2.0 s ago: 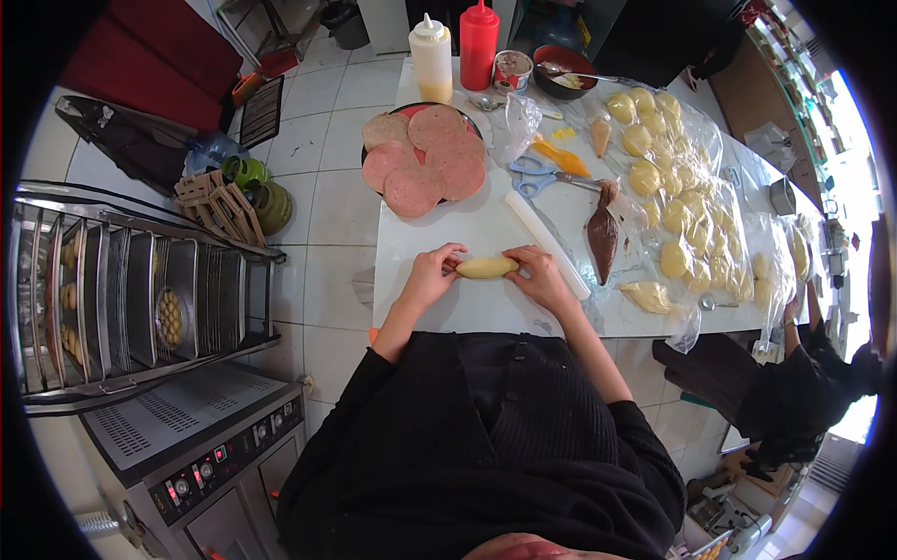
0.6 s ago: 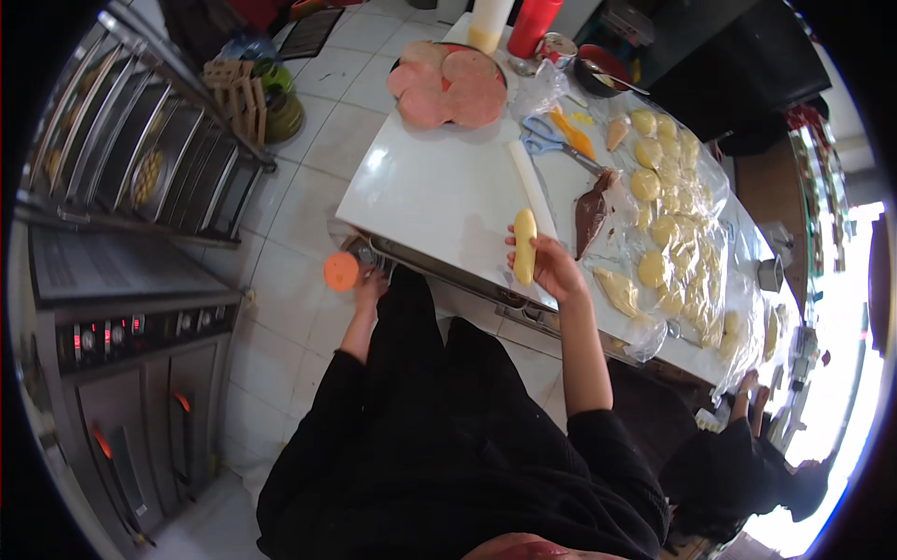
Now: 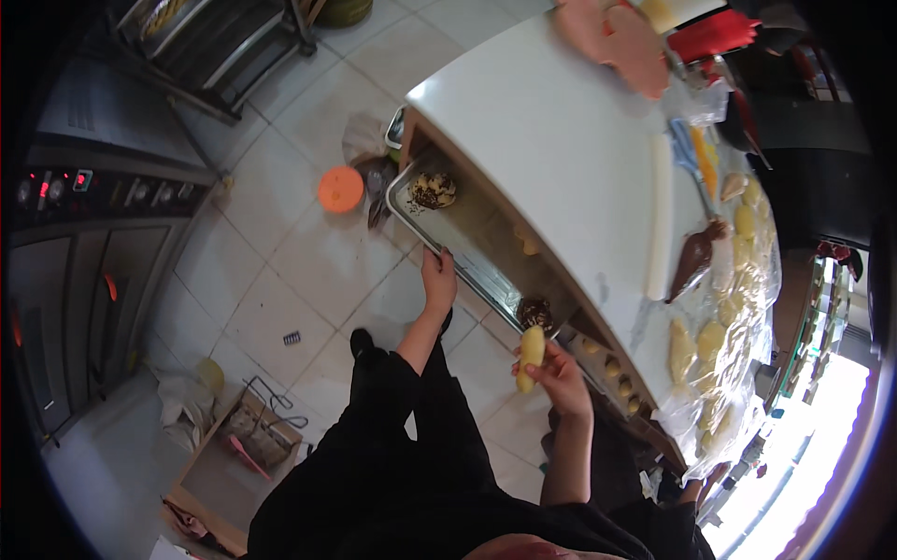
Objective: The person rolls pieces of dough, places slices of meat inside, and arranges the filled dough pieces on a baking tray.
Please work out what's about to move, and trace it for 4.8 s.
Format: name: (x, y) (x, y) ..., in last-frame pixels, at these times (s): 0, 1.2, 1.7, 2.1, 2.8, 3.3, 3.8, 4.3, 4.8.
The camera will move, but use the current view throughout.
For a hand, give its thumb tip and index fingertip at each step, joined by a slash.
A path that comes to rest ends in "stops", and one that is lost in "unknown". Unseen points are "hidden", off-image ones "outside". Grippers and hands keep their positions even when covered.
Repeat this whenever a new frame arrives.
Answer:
oblong yellow dough roll: (530, 358) (532, 145) (519, 145) (521, 154) (505, 156) (514, 152) (513, 151) hidden hidden
metal baking tray with buns: (476, 245) (439, 312) (438, 312) (442, 314) (440, 314) (441, 315) (441, 316) (433, 309) (441, 257)
left hand: (444, 250)/(440, 240) (346, 395)/(347, 385) (343, 398)/(344, 389) stops
right hand: (526, 367)/(523, 341) (513, 147)/(531, 129) (515, 171)/(533, 146) (495, 129)/(511, 121) (499, 143)/(506, 118) (513, 152)/(512, 125) (520, 173)/(520, 138) (502, 324)/(507, 292) (515, 438)/(523, 414)

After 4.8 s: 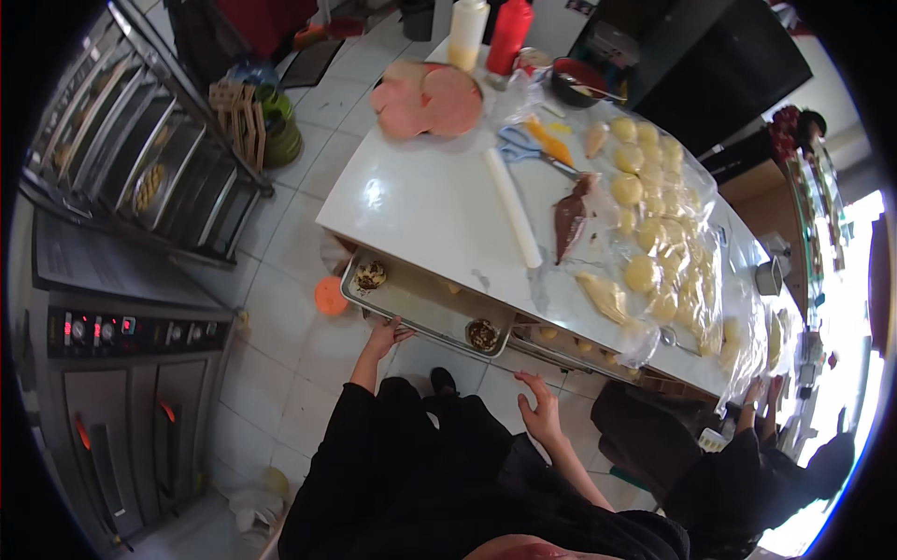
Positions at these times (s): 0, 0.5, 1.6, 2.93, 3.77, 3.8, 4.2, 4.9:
white rolling pin: (513, 207) (517, 195) (532, 137) (446, 96) (465, 174) (468, 169) (480, 150) (466, 172)
yellow dough piece: hidden hidden hidden (690, 234) (463, 211) stops
left hand: (399, 311)/(395, 303) (419, 291)/(415, 300) (524, 178)/(515, 190) (441, 149)/(432, 156) (442, 208)/(452, 175) (445, 197)/(453, 165) (456, 165)/(456, 152) (445, 204)/(449, 182)
right hand: (520, 393)/(515, 370) (518, 244)/(536, 219) (701, 267)/(703, 280) (687, 244)/(692, 227) (485, 225)/(501, 196) (487, 213)/(505, 185) (502, 174)/(512, 182) (479, 217)/(498, 192)

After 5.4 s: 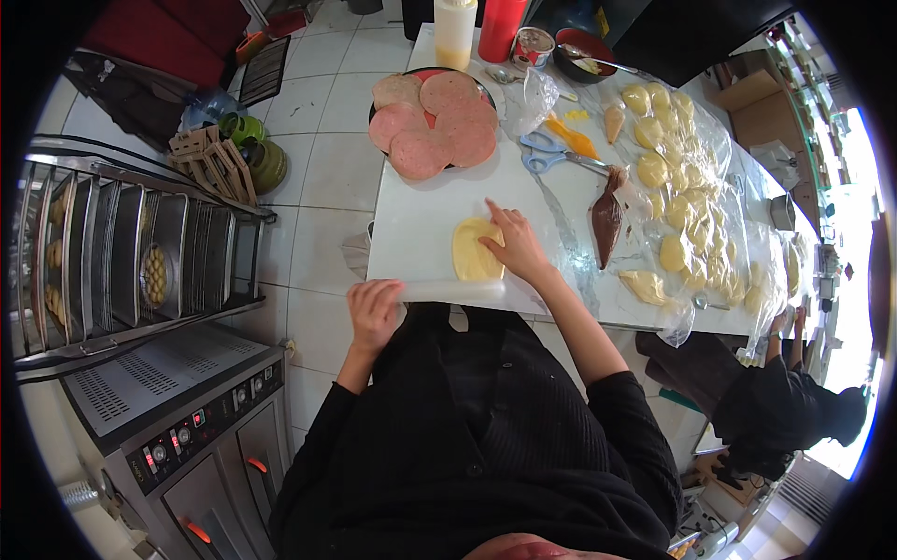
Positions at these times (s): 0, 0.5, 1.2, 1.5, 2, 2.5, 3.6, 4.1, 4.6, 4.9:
white rolling pin: (437, 291) (337, 247) (482, 263) (536, 209) (544, 210) stops
yellow dough piece: (476, 251) (495, 259) (470, 244) (471, 248) (474, 250) (470, 250) (455, 246) (460, 244) (456, 244) (452, 246)
left hand: (390, 298)/(400, 285) (332, 282)/(315, 268) (462, 279)/(466, 250) (480, 286)/(456, 229) (477, 277)/(458, 235) (468, 285)/(457, 263) (455, 261)/(451, 241) (456, 254)/(452, 239) stops
right hand: (490, 241)/(489, 214) (506, 245)/(499, 235) (500, 270)/(494, 234) (548, 232)/(556, 210) (494, 245)/(468, 224) (486, 241)/(478, 233) (472, 254)/(470, 232) (481, 249)/(479, 239) (475, 252)/(473, 242) (470, 252)/(468, 243)

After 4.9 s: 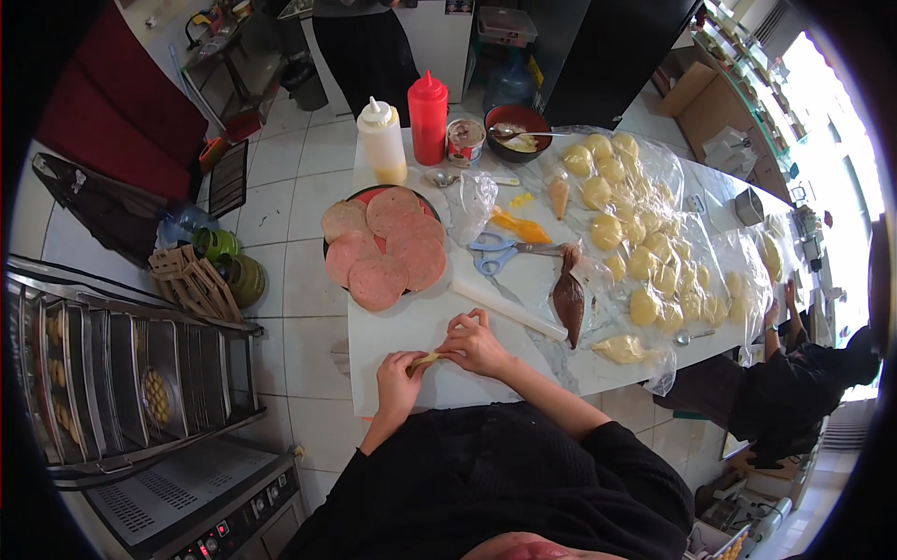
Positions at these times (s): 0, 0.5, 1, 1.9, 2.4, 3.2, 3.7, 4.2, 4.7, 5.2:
yellow dough piece: (428, 358) (430, 358) (408, 364) (402, 367) (399, 371) (395, 375) (393, 374) (392, 374) (398, 367) hidden
left hand: (428, 363)/(424, 353) (420, 365)/(418, 356) (404, 365)/(402, 356) (402, 369)/(399, 363) (397, 369)/(395, 366) (397, 375)/(390, 370) (393, 378)/(386, 372) (393, 376)/(386, 370) (398, 368)/(393, 361) (410, 360)/(406, 352)
right hand: (445, 361)/(442, 353) (434, 361)/(430, 353) (420, 367)/(417, 360) (418, 369)/(417, 365) (411, 370)/(411, 366) (405, 373)/(404, 369) stops

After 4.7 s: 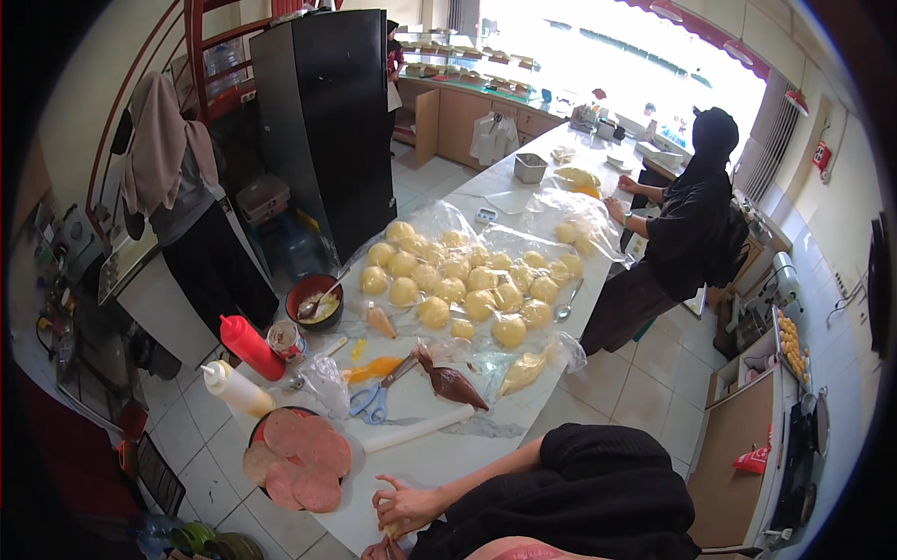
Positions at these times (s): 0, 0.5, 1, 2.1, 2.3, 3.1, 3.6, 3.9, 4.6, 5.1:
yellow dough piece: (391, 531) hidden hidden (384, 520) (388, 519) (389, 517) (393, 507) (391, 512) (394, 504) (396, 504)
left hand: (394, 531)/(386, 530) (395, 519)/(387, 517) (396, 522)/(387, 519) (387, 525)/(375, 519) (387, 523)/(378, 518) stops
right hand: (395, 535)/(394, 532) (393, 534)/(391, 532) (394, 539)/(392, 535) (397, 519)/(394, 516) (396, 513)/(393, 510) (394, 508)/(392, 505) (399, 502)/(395, 499) stops

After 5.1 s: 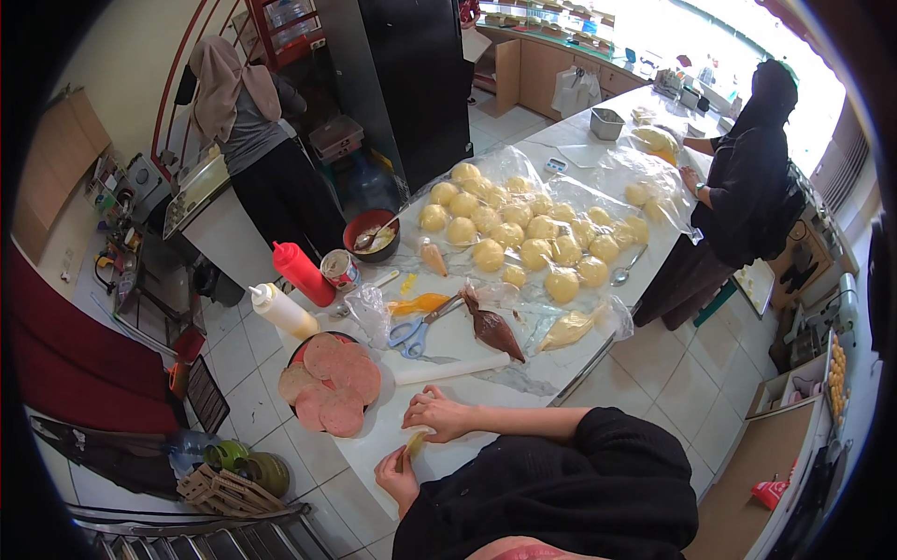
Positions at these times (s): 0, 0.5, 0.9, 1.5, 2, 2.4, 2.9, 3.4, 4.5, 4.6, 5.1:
yellow dough piece: (416, 441) (408, 451) (410, 453) (409, 457) (408, 460) (415, 453) (417, 447) (422, 448) (420, 442) (419, 441) (417, 450)
right hand: (420, 437)/(414, 434) (418, 446)/(410, 442) (414, 449)/(411, 444) (415, 452)/(414, 448) (413, 457)/(408, 454) (422, 447)/(418, 444) (430, 441)/(424, 438) (432, 434)/(424, 431) (436, 426)/(425, 425) (432, 427)/(421, 424) (420, 445)/(418, 441)

